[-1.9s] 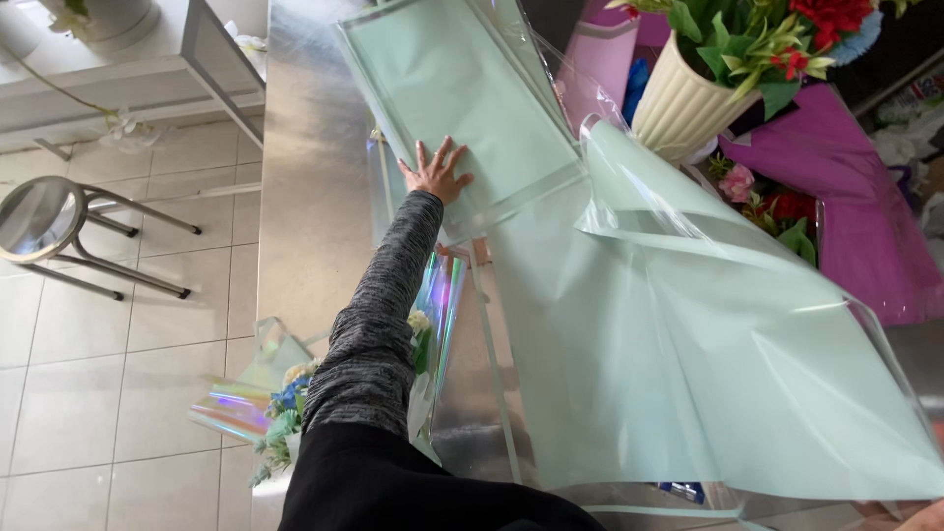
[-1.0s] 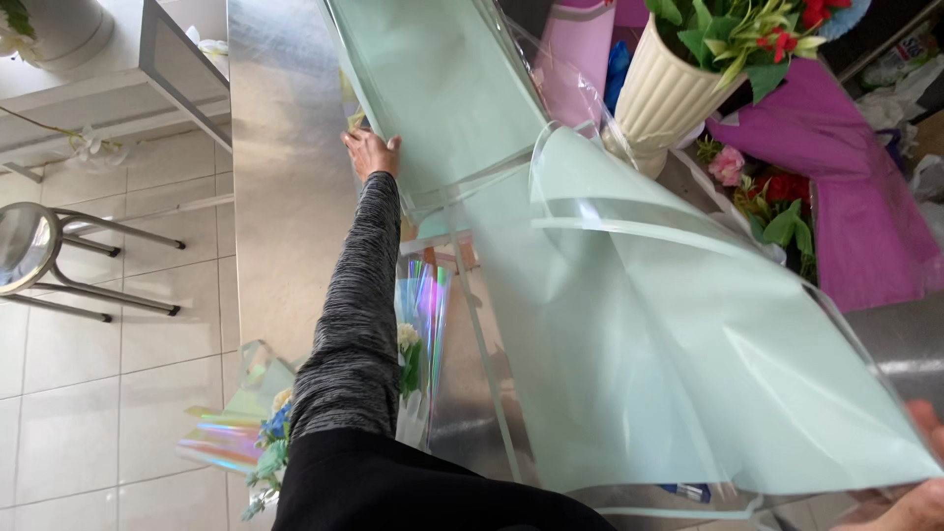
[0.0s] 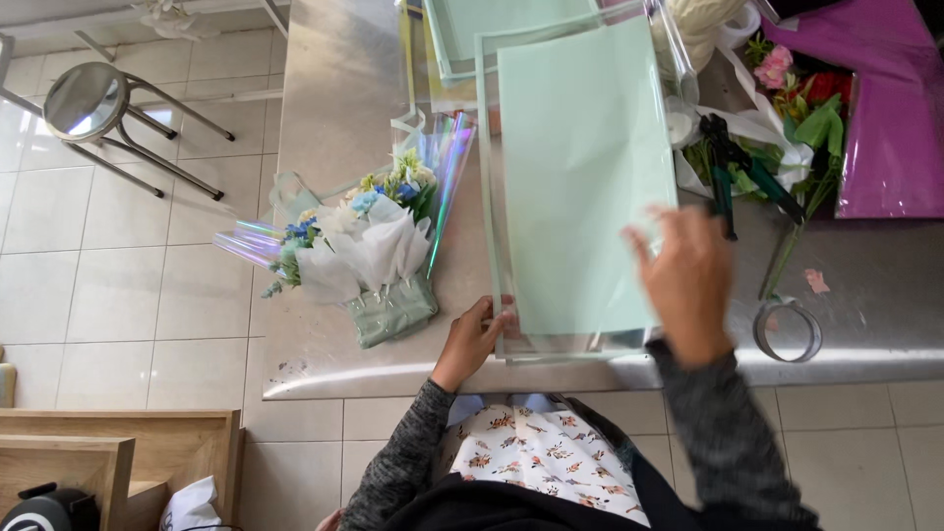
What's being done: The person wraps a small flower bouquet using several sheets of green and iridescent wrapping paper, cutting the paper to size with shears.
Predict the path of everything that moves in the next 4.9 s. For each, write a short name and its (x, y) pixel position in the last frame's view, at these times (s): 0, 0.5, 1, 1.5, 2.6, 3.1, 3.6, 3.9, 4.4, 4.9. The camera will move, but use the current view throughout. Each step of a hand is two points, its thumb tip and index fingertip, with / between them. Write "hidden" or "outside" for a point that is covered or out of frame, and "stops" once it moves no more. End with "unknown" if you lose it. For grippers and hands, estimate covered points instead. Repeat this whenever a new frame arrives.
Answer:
mint green wrapping sheet: (575, 184) (594, 182) (589, 162) (463, 226) (464, 199) (475, 201) (474, 194) (474, 210) (471, 215) (466, 216)
black and white scissors: hidden hidden (622, 325) (622, 325) (646, 421) (673, 455) (651, 415) (636, 403) (620, 402) (625, 404)
left hand: (513, 314)/(514, 300) (539, 366)/(533, 353) (491, 280)/(480, 267) (465, 361)/(502, 340) (480, 285)/(495, 291) (493, 284)/(509, 289) (495, 289)/(517, 284) (503, 304)/(520, 318) (503, 311)/(519, 312) (503, 317)/(518, 319)
right hand: (611, 240)/(638, 222) (657, 189)/(675, 177) (718, 121)/(790, 87) (538, 257)/(542, 239) (670, 442)/(609, 388) (695, 457)/(590, 431) (670, 417)/(581, 395) (662, 404)/(579, 374) (644, 415)/(596, 441) (643, 411)/(597, 446)

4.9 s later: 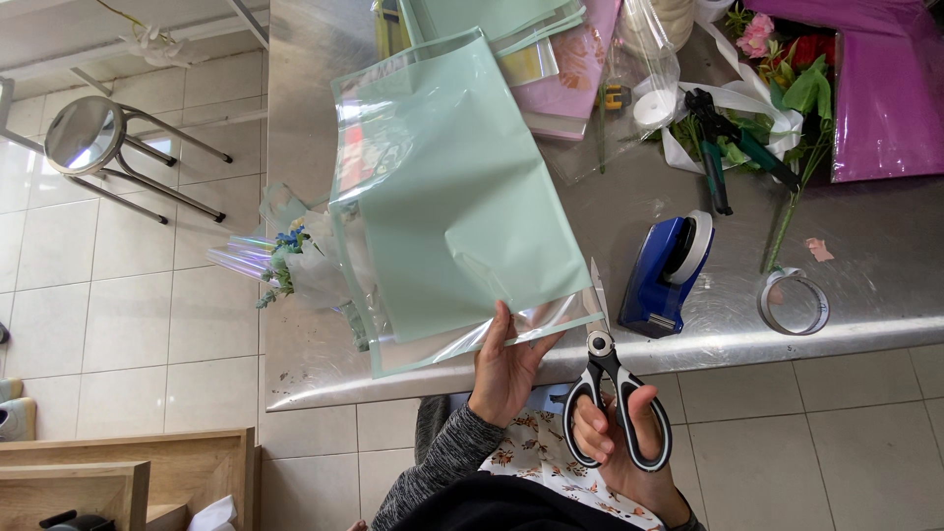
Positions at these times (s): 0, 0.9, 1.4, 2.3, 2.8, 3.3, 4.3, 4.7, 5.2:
mint green wrapping sheet: (454, 207) (453, 215) (453, 217) (446, 227) (441, 243) (444, 260) (459, 264) (477, 270) (489, 273)
black and white scissors: (606, 363) (601, 352) (593, 341) (569, 321) (553, 287) (551, 250) (579, 155) (595, 117) (645, 94)
left hand: (500, 305)/(515, 305) (511, 314)/(527, 309) (514, 317)/(530, 324) (506, 334)/(533, 328) (502, 354)/(546, 341) (498, 386)/(523, 377) (494, 407)/(500, 419) (493, 424)/(505, 430) (474, 437)/(474, 411)
right hand: (648, 389)/(604, 428) (641, 367)/(597, 389) (632, 345)/(602, 393) (598, 310)/(579, 346) (584, 285)/(539, 283) (577, 241)/(544, 261) (600, 154)/(585, 184) (615, 111)/(585, 125) (639, 79)/(654, 99)

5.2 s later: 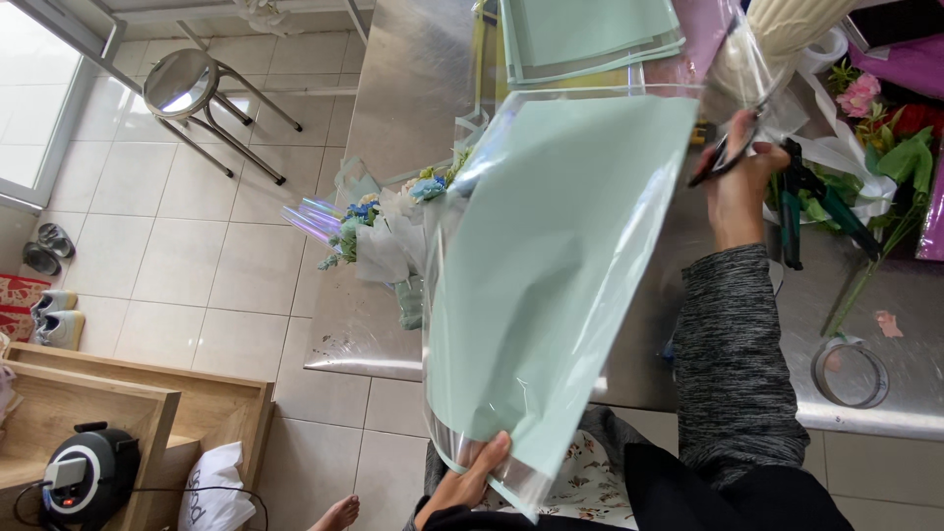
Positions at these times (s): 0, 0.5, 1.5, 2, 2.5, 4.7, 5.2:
mint green wrapping sheet: (546, 280) (514, 242) (563, 218) (568, 214) (567, 208) (563, 233) (566, 227)
mint green wrapping sheet: hidden (587, 293) hidden hidden hidden (862, 268) (932, 238)
black and white scissors: (742, 133) (657, 192) (674, 222) stops
blue tape dispenser: (749, 310) (749, 310) (785, 298) (786, 308) stops
left hand: (504, 435)/(504, 411) (501, 351)/(499, 343) (557, 352)/(576, 370) (561, 344)/(558, 368) (555, 348)/(583, 351) (529, 356)/(554, 363) (533, 352)/(558, 348)
right hand: (736, 117)/(746, 140) (642, 214)/(674, 201) (744, 339)/(869, 342) (571, 393)/(561, 372) (562, 377)/(573, 371) (815, 423)/(800, 403) unknown

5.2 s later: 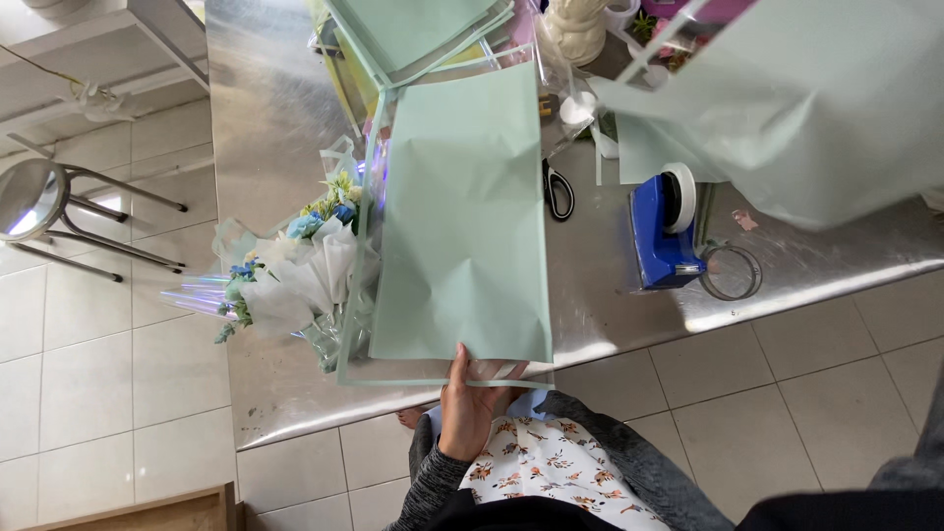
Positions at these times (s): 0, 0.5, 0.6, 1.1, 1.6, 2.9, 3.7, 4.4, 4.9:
mint green wrapping sheet: (454, 218) (448, 222) (449, 220) (452, 218) (445, 224) (451, 225) (458, 231) (476, 234) (479, 238)
mint green wrapping sheet: (727, 133) (775, 61) (748, 127) (686, 182) (680, 200) (668, 199) stops
left hand: (462, 345)/(485, 333) (462, 343)/(484, 348) (461, 344)/(489, 343) (459, 346)/(480, 349) (453, 348)/(471, 359) (461, 350)/(478, 369) (408, 371)/(436, 389) (415, 368)/(417, 388) (403, 381)/(411, 398)

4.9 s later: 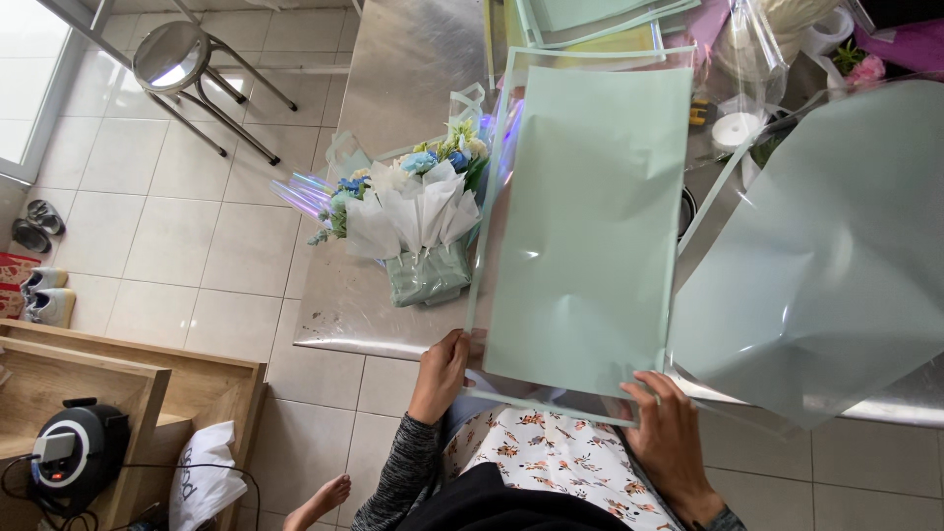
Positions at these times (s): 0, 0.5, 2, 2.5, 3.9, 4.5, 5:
mint green wrapping sheet: (586, 229) (586, 240) (584, 299) (583, 265) (579, 258) stops
left hand: (463, 340)/(465, 358) (468, 340)/(470, 367) (462, 352)/(484, 348) (467, 341)/(476, 330) (488, 346)/(480, 331) stops
right hand: (621, 416)/(627, 383) (679, 380)/(661, 357) (664, 389)/(658, 376) (666, 388)/(663, 389) (656, 364)/(656, 361) (655, 360)/(653, 356) (602, 386)/(574, 379)

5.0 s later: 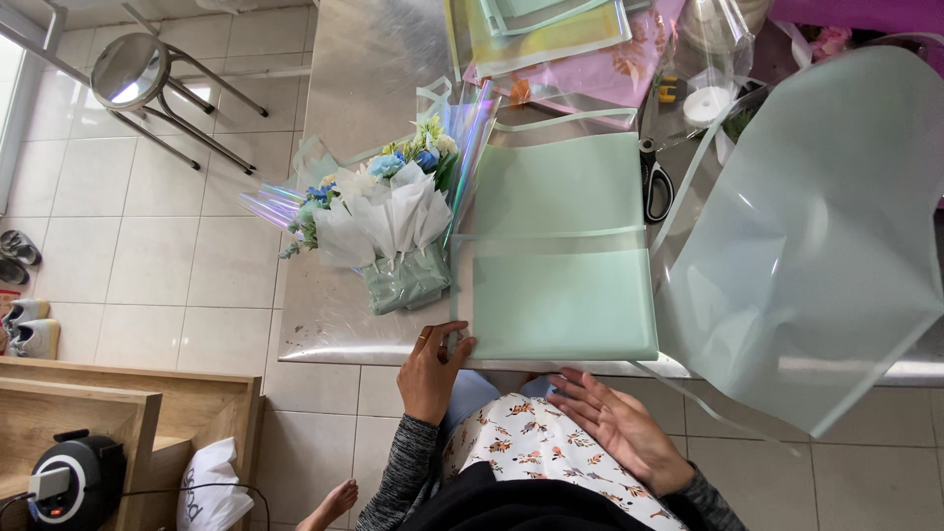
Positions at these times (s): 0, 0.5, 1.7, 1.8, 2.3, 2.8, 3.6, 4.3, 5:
mint green wrapping sheet: (558, 243) (557, 236) (538, 178) (501, 186) (470, 249) (466, 243) (431, 190) (440, 192) (452, 197)
black and white scissors: (652, 168) (652, 168) (652, 168) (652, 168) (652, 168) (652, 168) (654, 258) (596, 312) (601, 322)
left hand: (472, 341)/(464, 327) (474, 341)/(466, 329) (452, 292)/(452, 266) (453, 300)/(459, 286) (430, 329)/(451, 302) (506, 319)/(526, 315) (479, 242)/(494, 231) (479, 240)/(501, 224) (490, 250)/(500, 258)
right hand: (589, 379)/(562, 373) (550, 336)/(549, 330) (648, 274)/(673, 229) (601, 272)/(616, 235) (564, 276)/(585, 251) (565, 258)/(584, 231) (667, 305)/(632, 247) (659, 334)/(566, 311) (667, 348)/(572, 317)

